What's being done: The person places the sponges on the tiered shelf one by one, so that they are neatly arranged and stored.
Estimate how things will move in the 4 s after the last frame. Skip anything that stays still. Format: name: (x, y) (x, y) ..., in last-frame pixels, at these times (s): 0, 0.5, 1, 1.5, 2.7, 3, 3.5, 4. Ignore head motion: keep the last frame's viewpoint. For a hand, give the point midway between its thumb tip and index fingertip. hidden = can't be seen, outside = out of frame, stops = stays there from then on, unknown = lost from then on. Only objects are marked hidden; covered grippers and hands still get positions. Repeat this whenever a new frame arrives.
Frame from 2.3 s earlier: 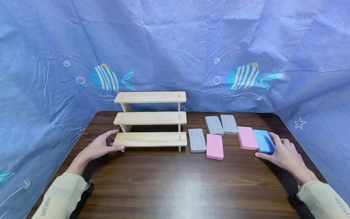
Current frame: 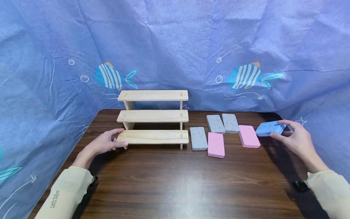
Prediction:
blue sponge: (271, 128) (269, 125) (256, 122) (249, 122) (221, 114) (212, 111) (193, 103) (170, 96)
right hand: (276, 129) (277, 126) (268, 124) (261, 124) (233, 113) (224, 110) (205, 99) (180, 91)

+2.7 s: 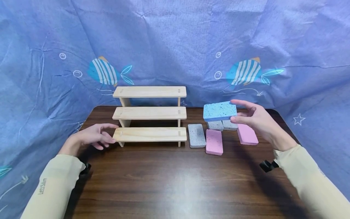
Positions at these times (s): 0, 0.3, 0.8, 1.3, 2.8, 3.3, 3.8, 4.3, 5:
blue sponge: (220, 111) (211, 108) (192, 100) (167, 92) (141, 86) (139, 89) (138, 88) (135, 88) (134, 88)
right hand: (232, 110) (223, 107) (204, 96) (178, 87) (148, 83) (145, 87) stops

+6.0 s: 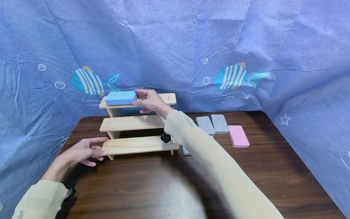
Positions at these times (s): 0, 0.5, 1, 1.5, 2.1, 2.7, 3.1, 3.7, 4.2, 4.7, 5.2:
pink sponge: (238, 136) (238, 136) (238, 136) (238, 136) (238, 136) (238, 136) (238, 136) (238, 136) (244, 136) stops
right hand: (132, 96) (133, 98) (134, 97) (138, 103) (178, 111) (217, 118) (233, 126) (241, 136) (243, 139) (250, 143) (248, 140)

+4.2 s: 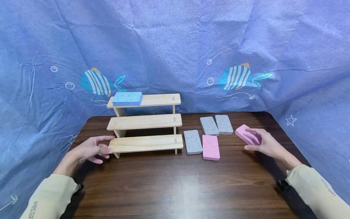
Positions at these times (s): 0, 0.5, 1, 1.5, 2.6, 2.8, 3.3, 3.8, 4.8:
pink sponge: (248, 136) (249, 136) (248, 134) (247, 132) (246, 127) (245, 127) (245, 125) (245, 121) (226, 113)
right hand: (247, 140) (254, 143) (253, 141) (253, 138) (257, 129) (256, 129) (256, 128) (255, 123) (237, 115)

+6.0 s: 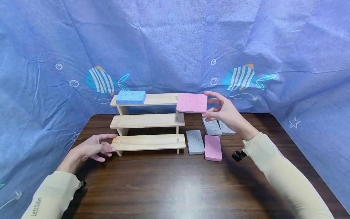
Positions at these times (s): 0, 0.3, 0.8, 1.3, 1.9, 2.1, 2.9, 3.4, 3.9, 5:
pink sponge: (192, 103) (182, 100) (170, 96) (166, 96) (163, 96) stops
right hand: (204, 103) (194, 100) (181, 93) (176, 92) (174, 92) (174, 93) (172, 95) (171, 96) (176, 94) (230, 125)

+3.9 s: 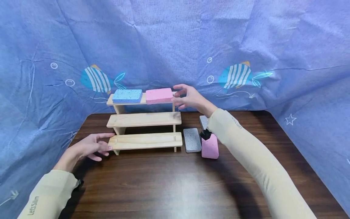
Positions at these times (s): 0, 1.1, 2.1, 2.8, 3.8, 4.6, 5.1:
gray sponge: (221, 122) (221, 122) (220, 123) (220, 122) (224, 120) (224, 118) (226, 117)
right hand: (172, 93) (227, 123) (223, 128) (219, 125) (231, 126) (233, 124) (235, 117)

